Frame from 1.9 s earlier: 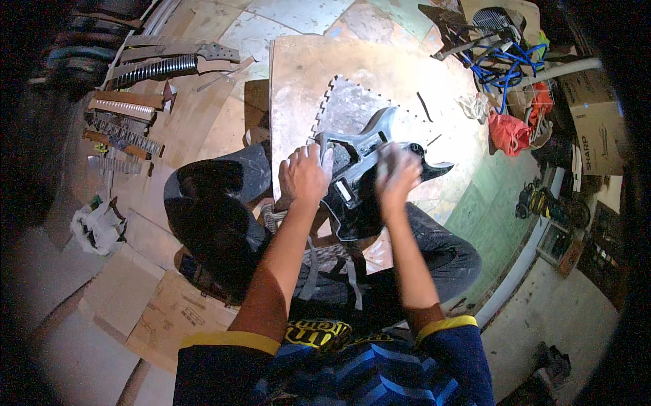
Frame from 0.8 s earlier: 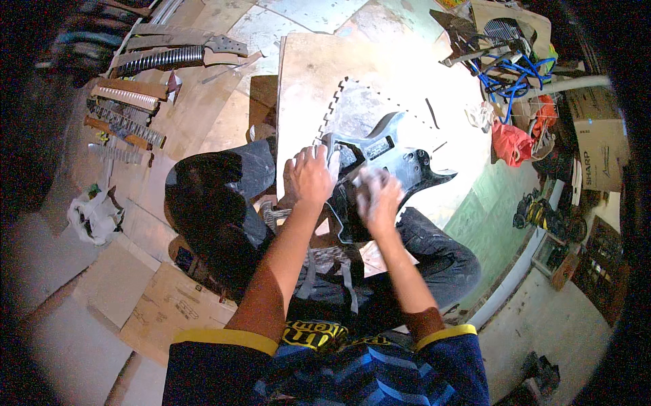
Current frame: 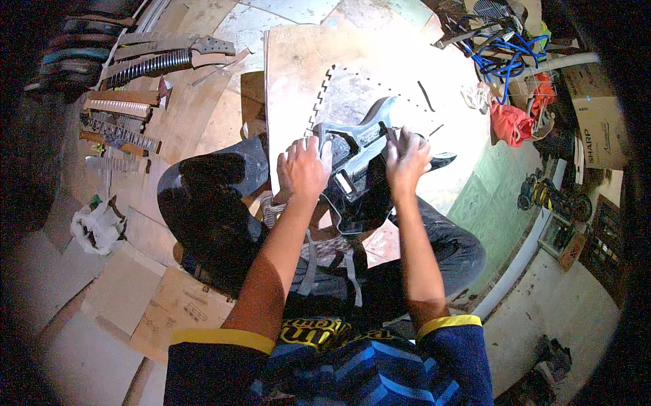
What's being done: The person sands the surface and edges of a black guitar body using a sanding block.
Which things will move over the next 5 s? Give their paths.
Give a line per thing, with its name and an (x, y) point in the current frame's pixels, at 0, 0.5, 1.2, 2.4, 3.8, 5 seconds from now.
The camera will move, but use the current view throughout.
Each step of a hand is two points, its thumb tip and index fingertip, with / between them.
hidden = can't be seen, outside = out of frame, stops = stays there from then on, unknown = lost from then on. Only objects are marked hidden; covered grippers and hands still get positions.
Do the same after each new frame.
sanding block with sandpaper: (398, 139) (354, 173) (358, 173) (379, 161) (357, 175) (412, 127)
right hand: (384, 152)/(397, 138) (361, 174)/(365, 156) (358, 177)/(363, 156) (370, 167)/(381, 150) (367, 177)/(370, 155) (414, 137)/(427, 125)

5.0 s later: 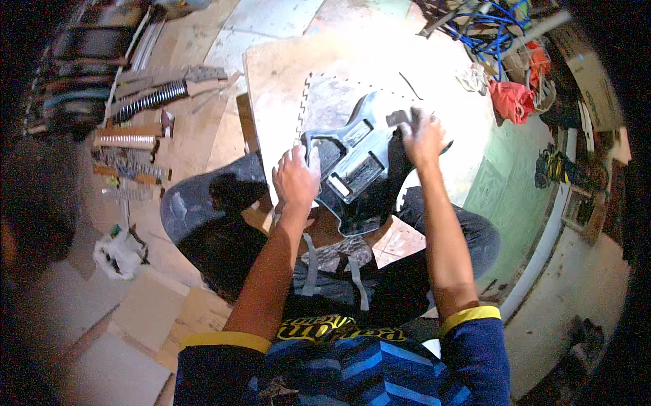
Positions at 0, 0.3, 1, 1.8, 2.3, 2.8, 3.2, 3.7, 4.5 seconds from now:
black guitar body: (365, 164) (364, 167) (354, 162) (351, 165) (326, 158) (317, 141) (343, 143) (354, 142) (362, 151)
sanding block with sandpaper: (401, 119) (435, 170) (426, 169) (426, 171) (427, 171) (428, 165) (420, 169) (419, 150) (415, 155)
left hand: (315, 152)/(299, 147) (336, 161)/(292, 140) (332, 151)/(278, 126) (353, 104)/(334, 81) (290, 112)/(261, 99) (267, 145)/(247, 154) (294, 174)/(277, 184) (350, 187)/(323, 181) (353, 142)/(323, 117)
right hand: (404, 128)/(416, 114) (431, 174)/(446, 156) (420, 176)/(437, 157) (420, 178)/(438, 160) (421, 175)/(438, 158) (423, 168)/(439, 156) (412, 170)/(422, 162) (415, 154)/(432, 139) (406, 161)/(417, 149)

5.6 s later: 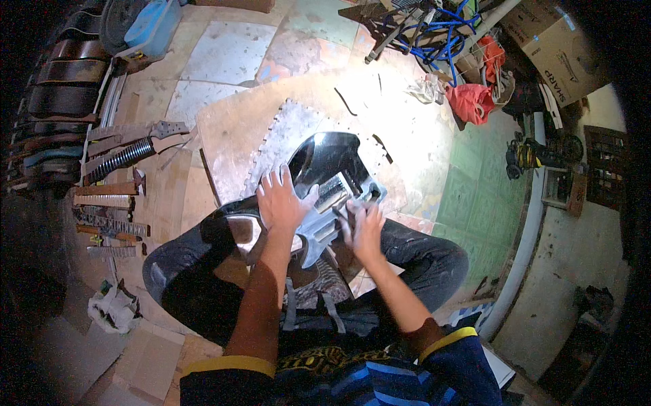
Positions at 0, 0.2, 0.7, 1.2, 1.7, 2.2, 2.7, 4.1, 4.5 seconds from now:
black guitar body: (321, 193) (322, 194) (322, 195) (323, 195) (324, 195) (324, 194) (322, 194) (312, 184) (345, 200)
sanding block with sandpaper: (351, 216) (364, 198) (362, 209) (348, 222) (338, 231) (354, 211) (355, 205) (411, 219) (357, 234)
left hand: (314, 188)/(282, 166) (314, 189)/(282, 167) (314, 188)/(281, 166) (314, 186)/(281, 164) (314, 187)/(282, 166) (313, 187)/(280, 166) (311, 187)/(281, 167) (326, 195)/(289, 159) (348, 225)/(341, 212)
right hand: (354, 212)/(360, 197) (357, 204)/(366, 194) (355, 218)/(361, 201) (347, 223)/(350, 210) (340, 228)/(343, 214) (346, 215)/(354, 203) (351, 209)/(359, 193) (433, 208)/(417, 191) (373, 218)/(354, 216)

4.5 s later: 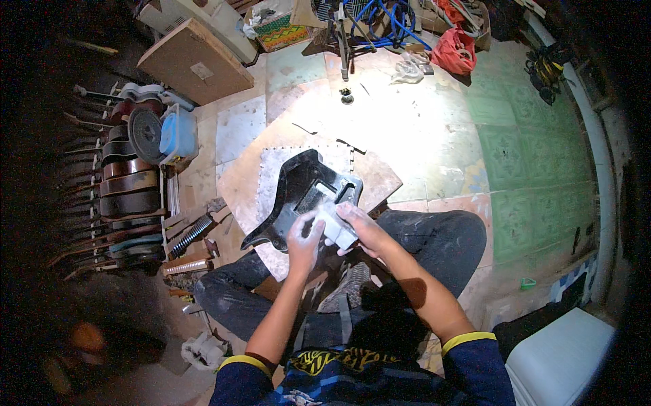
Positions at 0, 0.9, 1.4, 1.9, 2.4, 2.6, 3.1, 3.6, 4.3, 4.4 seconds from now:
sanding block with sandpaper: (337, 226) (314, 279) (314, 275) (320, 273) (364, 203) (366, 201) (345, 216) (343, 224) (346, 219) (349, 215)
left hand: (323, 221)/(317, 212) (301, 280)/(297, 261) (298, 270)/(295, 263) (310, 266)/(302, 244) (339, 237)/(328, 212) (340, 238)/(327, 212) (292, 209)/(270, 201) (296, 207)/(279, 206) stops
right hand: (338, 207)/(329, 212) (305, 266)/(301, 264) (306, 279)/(301, 257) (313, 257)/(301, 255) (364, 190)/(359, 186) (371, 188)/(365, 182) (344, 224)/(340, 201) (347, 227)/(338, 210) (351, 229)/(340, 211) (351, 225)/(342, 205)

